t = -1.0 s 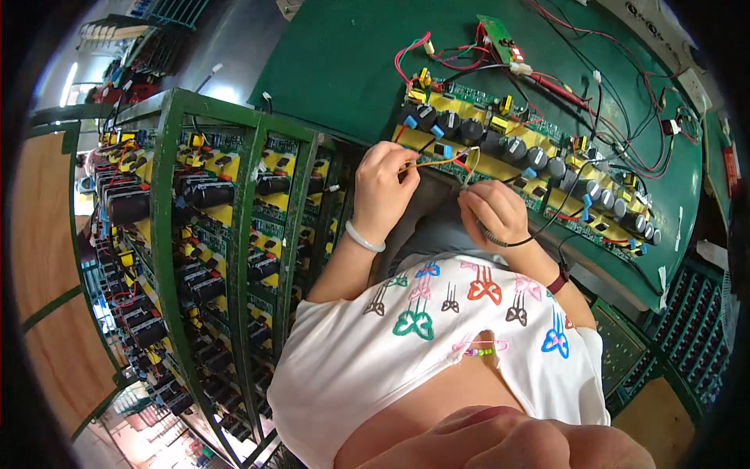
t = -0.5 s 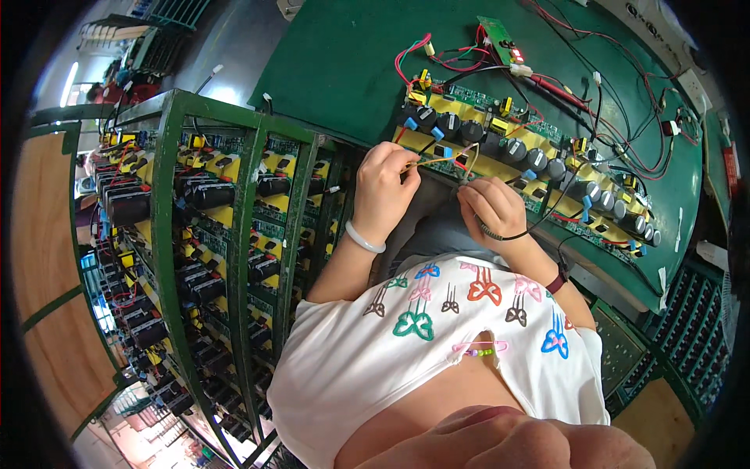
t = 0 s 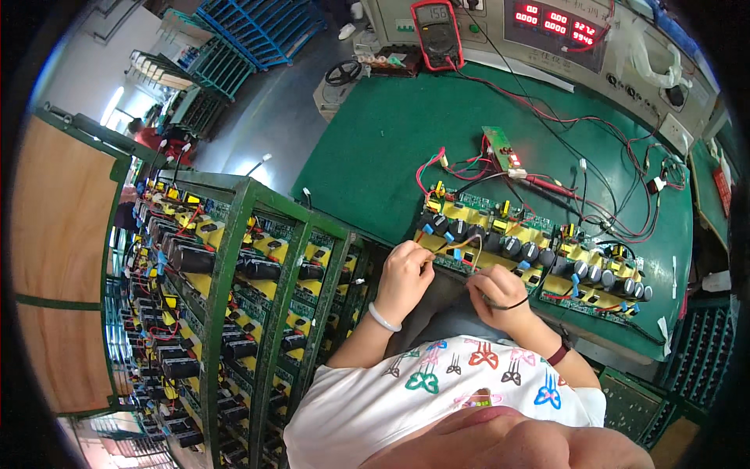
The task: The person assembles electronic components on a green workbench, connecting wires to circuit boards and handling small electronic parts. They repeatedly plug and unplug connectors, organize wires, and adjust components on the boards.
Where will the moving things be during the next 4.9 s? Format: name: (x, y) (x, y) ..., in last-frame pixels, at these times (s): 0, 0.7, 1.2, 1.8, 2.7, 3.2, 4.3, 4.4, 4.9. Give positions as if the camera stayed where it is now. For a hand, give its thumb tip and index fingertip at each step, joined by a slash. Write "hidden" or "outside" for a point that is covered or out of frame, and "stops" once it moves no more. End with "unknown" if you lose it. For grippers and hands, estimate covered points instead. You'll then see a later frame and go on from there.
yellow and white jumper wire: (465, 242) (457, 194) (455, 193) (448, 188) (435, 188) (434, 187) (439, 166) (452, 169) (611, 205)
black test probe: (487, 300) (526, 190) (514, 187) (508, 180) (497, 183) (496, 182) (523, 168) (561, 174) (663, 204)
left hand: (427, 264)/(429, 258) (427, 263)/(426, 257) (425, 263)/(425, 258) (425, 262)/(424, 257) (426, 263)/(426, 258) (426, 260)/(426, 255) (426, 251)/(424, 247) (440, 243)/(438, 238) (594, 217)/(591, 211)
right hand: (475, 289)/(474, 283) (505, 201)/(516, 187) (500, 202)/(510, 190) (491, 196)/(503, 183) (478, 193)/(482, 190) (477, 195)/(481, 192) (494, 175)/(505, 169) (538, 182)/(543, 172) (658, 202)/(659, 189)

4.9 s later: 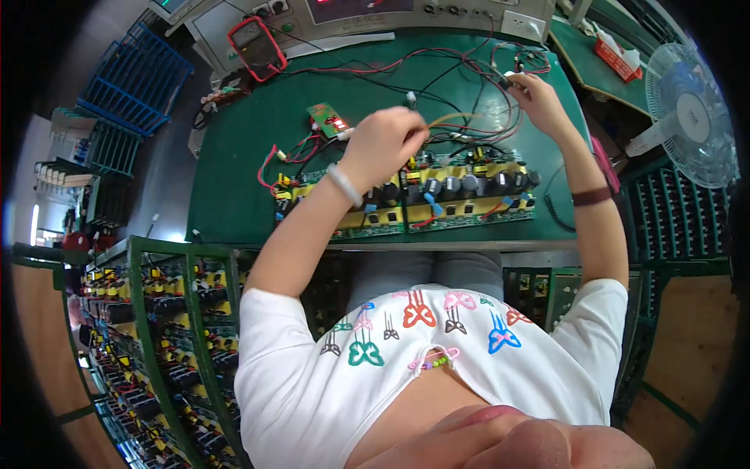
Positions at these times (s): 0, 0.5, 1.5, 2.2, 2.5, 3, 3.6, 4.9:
red test probe: (393, 130) (393, 130) (371, 127) hidden hidden hidden hidden (383, 139)
pink wire lead with connector: (266, 165) (266, 165) (280, 155) (285, 157) (288, 158) (285, 158) (285, 158) (265, 170)
left hand: (423, 134)/(419, 130) (382, 94)/(386, 85) (281, 181)/(282, 173) (279, 178)/(282, 173) (277, 180)/(278, 177) (276, 184)/(279, 178) (275, 184)/(278, 180) (305, 185)/(304, 174)
right hand: (510, 90)/(508, 77) (500, 74)/(507, 65) (360, 133)/(357, 122) (356, 132)/(355, 125) (353, 135)/(360, 125) (358, 134)/(359, 126) (364, 134)/(360, 118) (527, 188)/(527, 159)

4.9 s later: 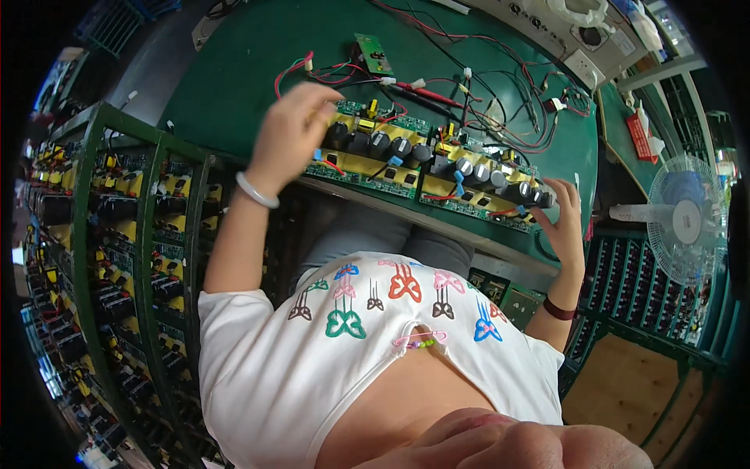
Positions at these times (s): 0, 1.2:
large yellow-green circuit board: (369, 148) (339, 118)
left hand: (332, 108)/(335, 96) (375, 123)/(347, 115)
right hand: (537, 205)/(548, 181) (524, 198)/(529, 180)

